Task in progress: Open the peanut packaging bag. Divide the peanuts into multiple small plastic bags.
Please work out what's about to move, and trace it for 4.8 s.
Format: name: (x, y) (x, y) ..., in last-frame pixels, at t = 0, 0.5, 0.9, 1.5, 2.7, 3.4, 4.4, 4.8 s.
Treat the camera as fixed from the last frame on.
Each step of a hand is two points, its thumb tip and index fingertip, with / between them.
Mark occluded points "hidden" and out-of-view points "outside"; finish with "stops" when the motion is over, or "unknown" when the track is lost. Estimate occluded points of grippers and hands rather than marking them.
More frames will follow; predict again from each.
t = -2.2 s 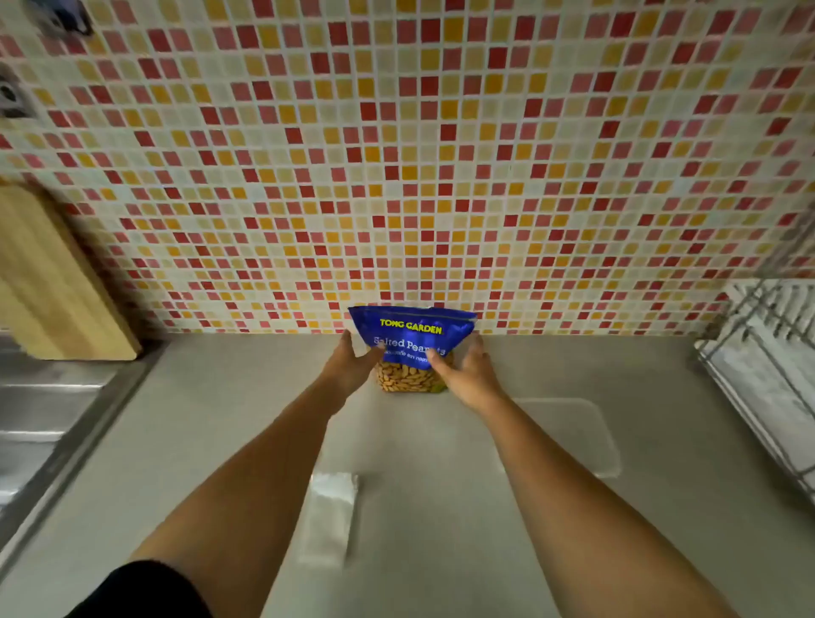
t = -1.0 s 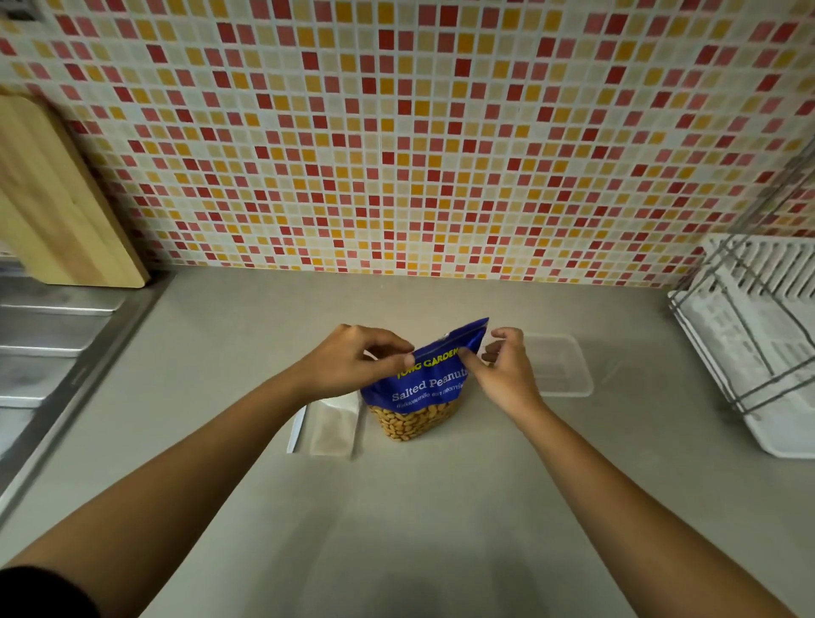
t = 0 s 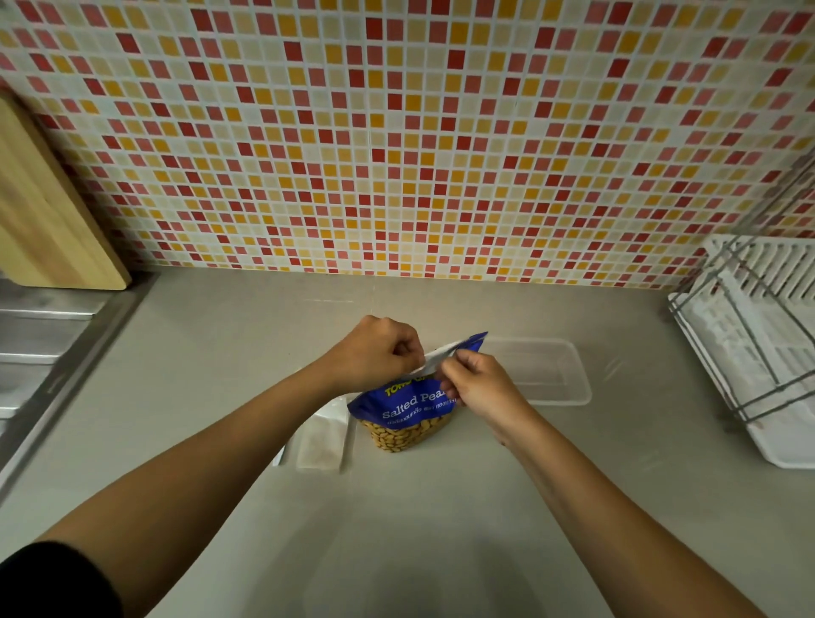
blue salted peanuts pouch: (410, 401) (408, 407) (407, 405) (415, 395) (405, 359) stops
left hand: (418, 356)/(420, 358) (410, 332)/(404, 328) (410, 315)/(413, 311) (365, 381)/(377, 371) (330, 386)/(335, 369) (325, 406)/(326, 403) (388, 388)/(392, 389) (387, 394)/(396, 391)
right hand: (439, 361)/(435, 376) (439, 364)/(434, 386) (440, 393)/(467, 418) (460, 393)/(458, 366) (433, 418)/(450, 395) (412, 464)/(431, 420) (461, 402)/(467, 375) (458, 398)/(467, 369)

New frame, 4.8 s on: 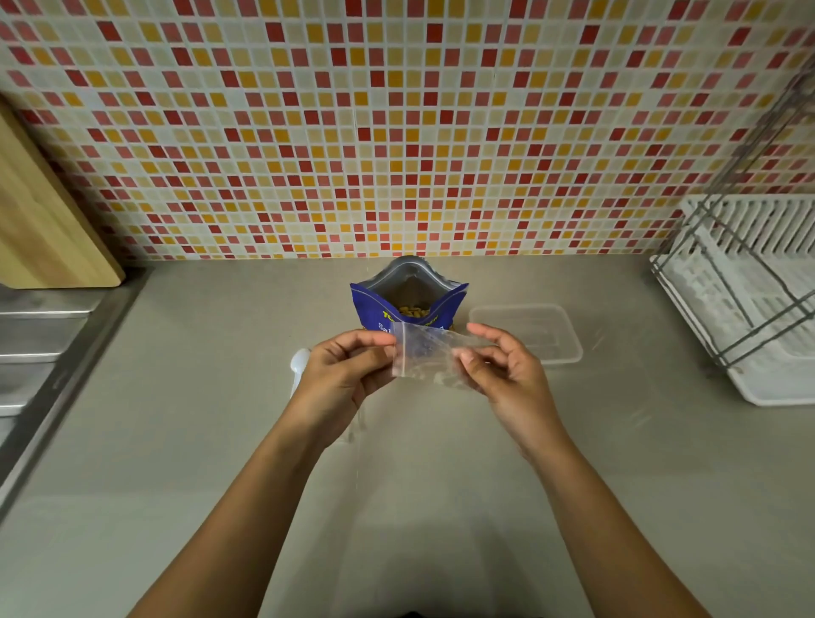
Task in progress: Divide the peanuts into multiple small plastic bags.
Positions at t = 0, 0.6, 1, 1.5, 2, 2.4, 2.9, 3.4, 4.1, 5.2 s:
white plastic spoon: (297, 377) (297, 377) (297, 377) (297, 377) (297, 377) (297, 377) (284, 364) (369, 268) hidden (396, 264)
small clear zip bag: (433, 354) (426, 347) (421, 354) (423, 352) (430, 364) (443, 350) (458, 343) (463, 306) stops
left hand: (391, 352)/(400, 345) (380, 345)/(353, 313) (379, 346)/(358, 309) (387, 346)/(396, 337) (400, 356)/(407, 347) (293, 360)/(299, 359) (284, 376)/(284, 389) (360, 269)/(353, 263) (390, 272)/(381, 275) (370, 253)/(375, 264)
right hand: (458, 353)/(465, 324) (467, 341)/(479, 314) (456, 354)/(473, 318) (403, 395)/(429, 312) (399, 383)/(416, 333) (410, 370)/(436, 316) (424, 361)/(450, 311) (433, 317)/(456, 283) (433, 319)/(449, 286) (437, 324)/(453, 288)

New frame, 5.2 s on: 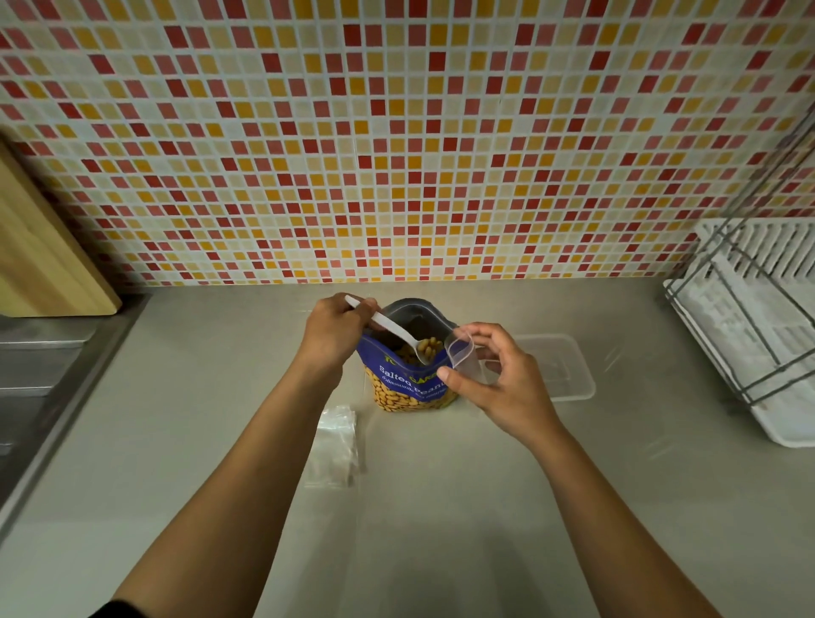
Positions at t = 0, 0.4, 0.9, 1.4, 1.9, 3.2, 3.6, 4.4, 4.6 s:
white plastic spoon: (395, 329) (366, 316) (364, 278) (369, 270) (403, 337) (366, 314) (364, 311) (379, 285) (391, 279)
small clear zip bag: (467, 357) (471, 341) (439, 328) (456, 337) (462, 348) (456, 339) (464, 339) (447, 335) (445, 335)
left hand: (370, 292)/(376, 302) (333, 290)/(344, 298) (330, 240)/(333, 248) (350, 223)/(357, 237) (403, 315)/(395, 329) (329, 284)/(339, 293) (327, 286)/(336, 293) (345, 247)/(352, 256) (369, 232)/(380, 247)
right hand: (440, 372)/(458, 330) (438, 352)/(462, 312) (407, 342)/(433, 302) (426, 334)/(455, 303) (434, 354)/(458, 321) (426, 350)/(453, 310) (434, 348)/(461, 307) (414, 343)/(442, 305) (409, 338)/(438, 304)

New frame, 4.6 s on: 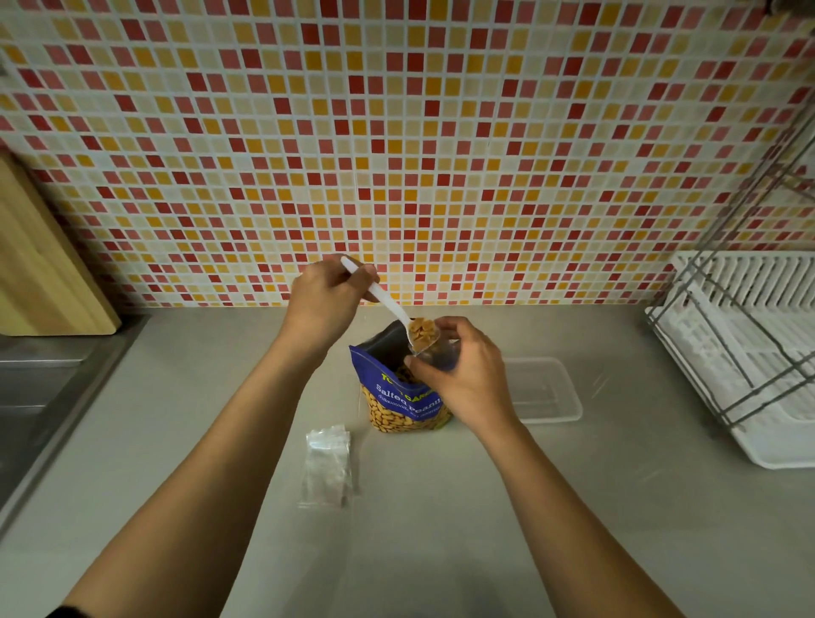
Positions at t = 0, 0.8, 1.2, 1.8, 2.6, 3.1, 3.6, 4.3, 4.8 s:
white plastic spoon: (388, 302) (389, 361) (376, 357) stops
small clear zip bag: (438, 356) (469, 363) (484, 368) (581, 448) (564, 493) stops
small clear zip bag: hidden hidden hidden hidden hidden hidden (329, 462) (392, 452) (429, 424)
left hand: (369, 258)/(379, 273) (390, 341)/(372, 330) (478, 403)/(471, 371) (575, 458)/(582, 465) (551, 475)/(522, 467) (353, 449)/(354, 444) (325, 441)/(321, 428) (382, 461)/(376, 433) (408, 410)/(423, 412)
right hand: (404, 358)/(431, 326) (448, 334)/(486, 326) (463, 335)/(499, 331) (594, 418)/(596, 420) (586, 442)/(588, 440) (432, 488)/(444, 458) (415, 494)/(440, 451) (411, 462)/(430, 433) (445, 413)/(468, 364)

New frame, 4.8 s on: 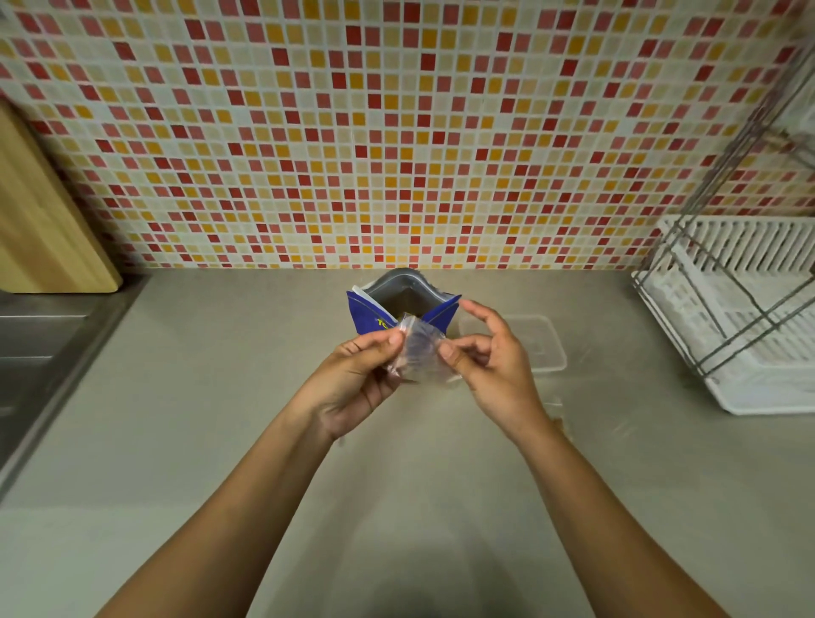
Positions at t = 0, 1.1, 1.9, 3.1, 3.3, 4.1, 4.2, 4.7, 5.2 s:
white plastic spoon: (373, 303) hidden hidden (403, 298) (400, 298) (390, 295) (384, 293) (355, 282) (369, 237)
small clear zip bag: (422, 353) (411, 304) (416, 305) (445, 317) (447, 321) (460, 314) (466, 306) (446, 299) (434, 286)
left hand: (403, 340)/(416, 339) (364, 290)/(373, 289) (393, 293)/(402, 292) (396, 268)/(389, 275) (382, 279)/(376, 281) (359, 262)/(366, 272) (351, 260)/(358, 270) (319, 251)/(326, 258) (341, 191)/(353, 210)
right hand: (436, 345)/(458, 300) (438, 309)/(464, 258) (393, 331)/(413, 264) (426, 315)/(437, 291) (429, 315)/(439, 291) (439, 305)/(456, 277) (443, 301)/(461, 270) (420, 310)/(440, 270) (400, 294)/(425, 257)

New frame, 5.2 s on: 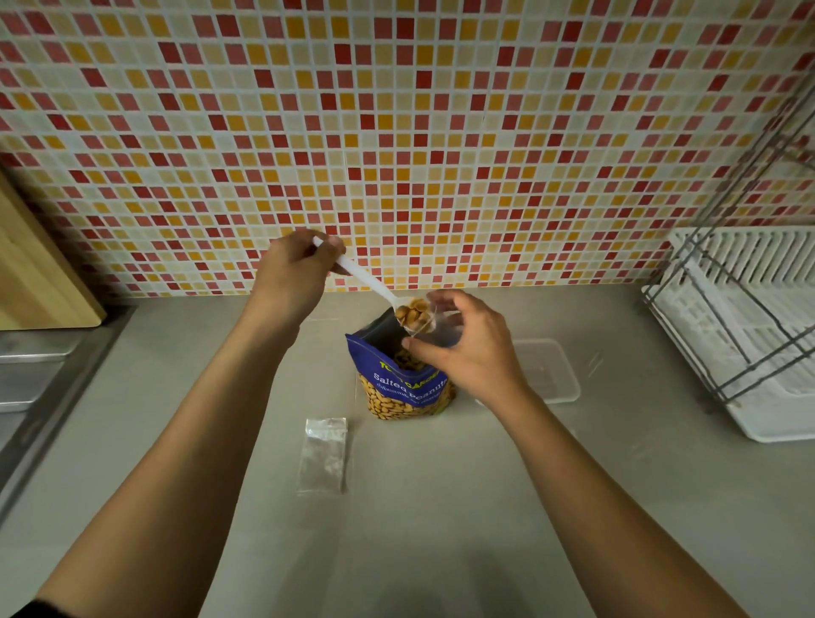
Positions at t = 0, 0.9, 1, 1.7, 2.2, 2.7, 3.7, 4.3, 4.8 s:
white plastic spoon: (367, 278) (397, 341) (398, 339) (392, 334) (362, 326) (369, 280) (361, 335) stops
small clear zip bag: (439, 327) (455, 359) (456, 359) (465, 360) (468, 347) (440, 332) (490, 354) (530, 419) (537, 472)
left hand: (334, 230)/(348, 250) (386, 316)/(396, 328) (380, 313)/(394, 326) (358, 300)/(370, 310) (313, 302)/(324, 306) (338, 233)/(350, 248) (478, 389)/(470, 361) (516, 443)/(519, 447) (525, 480)/(509, 475)
right hand: (403, 340)/(428, 295) (431, 350)/(450, 320) (433, 351)/(451, 322) (443, 349)/(459, 320) (436, 344)/(456, 303) (405, 336)/(430, 296) (480, 323)/(501, 310) (540, 388)/(542, 385) (539, 439)/(537, 437)

